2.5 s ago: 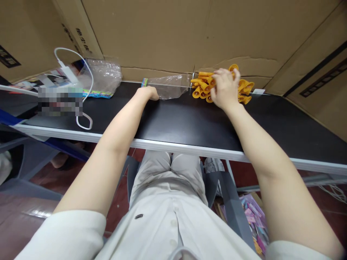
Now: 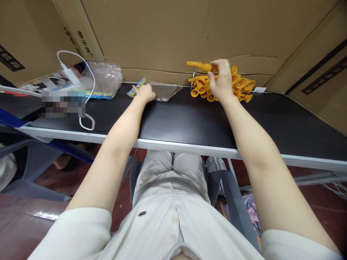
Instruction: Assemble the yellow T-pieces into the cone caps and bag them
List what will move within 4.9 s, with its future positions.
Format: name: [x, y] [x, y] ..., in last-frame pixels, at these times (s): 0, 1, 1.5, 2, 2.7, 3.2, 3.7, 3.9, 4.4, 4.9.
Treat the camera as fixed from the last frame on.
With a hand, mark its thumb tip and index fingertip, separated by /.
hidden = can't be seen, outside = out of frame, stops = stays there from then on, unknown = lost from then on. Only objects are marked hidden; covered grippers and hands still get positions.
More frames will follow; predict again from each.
clear plastic bag with colorful header: [156, 91] [143, 89] [155, 88] [163, 93] [181, 92] [179, 93] [180, 93] [178, 93] [174, 96] [174, 96]
yellow T-piece with cone cap: [203, 66] [178, 97] [180, 95] [173, 99] [174, 92] [173, 93] [172, 92] [171, 92] [167, 97] [168, 99]
left hand: [152, 94]/[150, 88] [161, 98]/[161, 95] [174, 95]/[175, 94] [145, 88]/[140, 80] [160, 93]/[162, 87] [160, 93]/[161, 86] [160, 91]/[160, 84] [159, 91]/[158, 82] [160, 89]/[160, 83] [164, 95]/[169, 96]
right hand: [205, 71]/[203, 63] [186, 103]/[184, 97] [179, 101]/[178, 93] [181, 106]/[177, 98] [178, 100]/[182, 94] [178, 101]/[181, 95] [176, 102]/[178, 94] [175, 103]/[178, 95] [175, 105]/[176, 96] [174, 105]/[175, 99]

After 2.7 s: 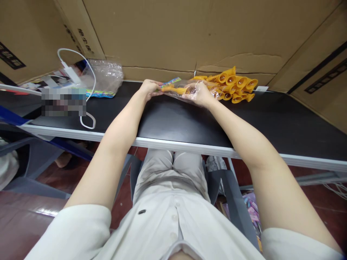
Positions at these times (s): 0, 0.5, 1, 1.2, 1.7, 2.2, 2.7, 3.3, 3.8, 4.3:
clear plastic bag with colorful header: [182, 90] [180, 92] [181, 92] [179, 92] [175, 95] [174, 95] [174, 95] [168, 92] stops
yellow T-piece with cone cap: [175, 90] [174, 92] [173, 91] [171, 91] [167, 96] [169, 98] [168, 99] [163, 96] stops
left hand: [161, 92]/[162, 85] [161, 92]/[162, 84] [161, 89]/[161, 82] [160, 90]/[159, 81] [161, 88]/[160, 82] [165, 93]/[170, 94] [167, 91]/[169, 94] [158, 91]/[157, 89] [159, 90]/[157, 92] [158, 90]/[157, 92]
right hand: [179, 99]/[183, 93] [179, 100]/[182, 94] [177, 101]/[179, 93] [176, 102]/[178, 94] [176, 104]/[177, 95] [175, 103]/[176, 98] [174, 102]/[176, 97] [206, 80]/[206, 73] [215, 79]/[214, 79] [224, 84]/[220, 80]

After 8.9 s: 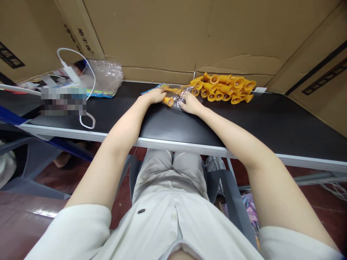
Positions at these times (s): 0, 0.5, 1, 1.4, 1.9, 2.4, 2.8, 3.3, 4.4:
clear plastic bag with colorful header: [171, 96] [172, 96] [170, 96] [168, 95] [167, 96] [167, 93] [167, 94] [167, 94] [163, 92]
yellow T-piece with cone cap: [167, 101] [167, 101] [165, 100] [163, 99] [163, 98] [162, 96] stops
yellow T-piece with cone cap: [172, 90] [172, 89] [171, 90] [167, 89] [167, 89] [164, 87] stops
yellow T-piece with cone cap: [211, 78] [211, 78] [211, 78] [211, 78] [211, 78] [211, 78] [210, 77] [217, 70] [195, 100]
right hand: [179, 102]/[173, 96] [177, 104]/[173, 97] [170, 103]/[167, 101] [167, 99]/[167, 102] [166, 99]/[166, 98] [207, 74]/[208, 70] [211, 80]/[209, 78] [221, 69]/[224, 61] [191, 97]/[190, 90]

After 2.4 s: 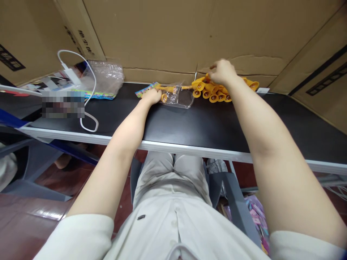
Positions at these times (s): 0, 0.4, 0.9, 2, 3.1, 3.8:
yellow T-piece with cone cap: [163, 97] [163, 97] [163, 97] [162, 97] [159, 104] [158, 104]
yellow T-piece with cone cap: [210, 77] [212, 79] [220, 71] [197, 102] [190, 95] [185, 97]
left hand: [159, 89]/[158, 91] [159, 90]/[158, 92] [159, 90]/[158, 93] [159, 91]/[158, 91] [163, 96]/[163, 95] [163, 89]/[164, 95]
right hand: [209, 75]/[210, 71] [213, 82]/[211, 79] [223, 70]/[226, 62] [193, 98]/[192, 92] [190, 99]/[190, 94] [187, 100]/[189, 97]

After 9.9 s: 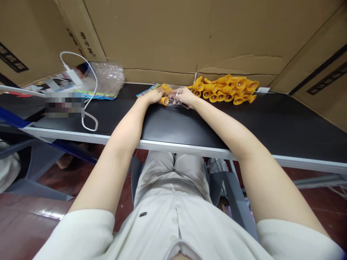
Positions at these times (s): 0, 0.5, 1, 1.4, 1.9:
right hand: [171, 100]/[167, 95] [173, 98]/[173, 95] [197, 78]/[194, 79] [192, 91]/[191, 86] [193, 85]/[195, 79]

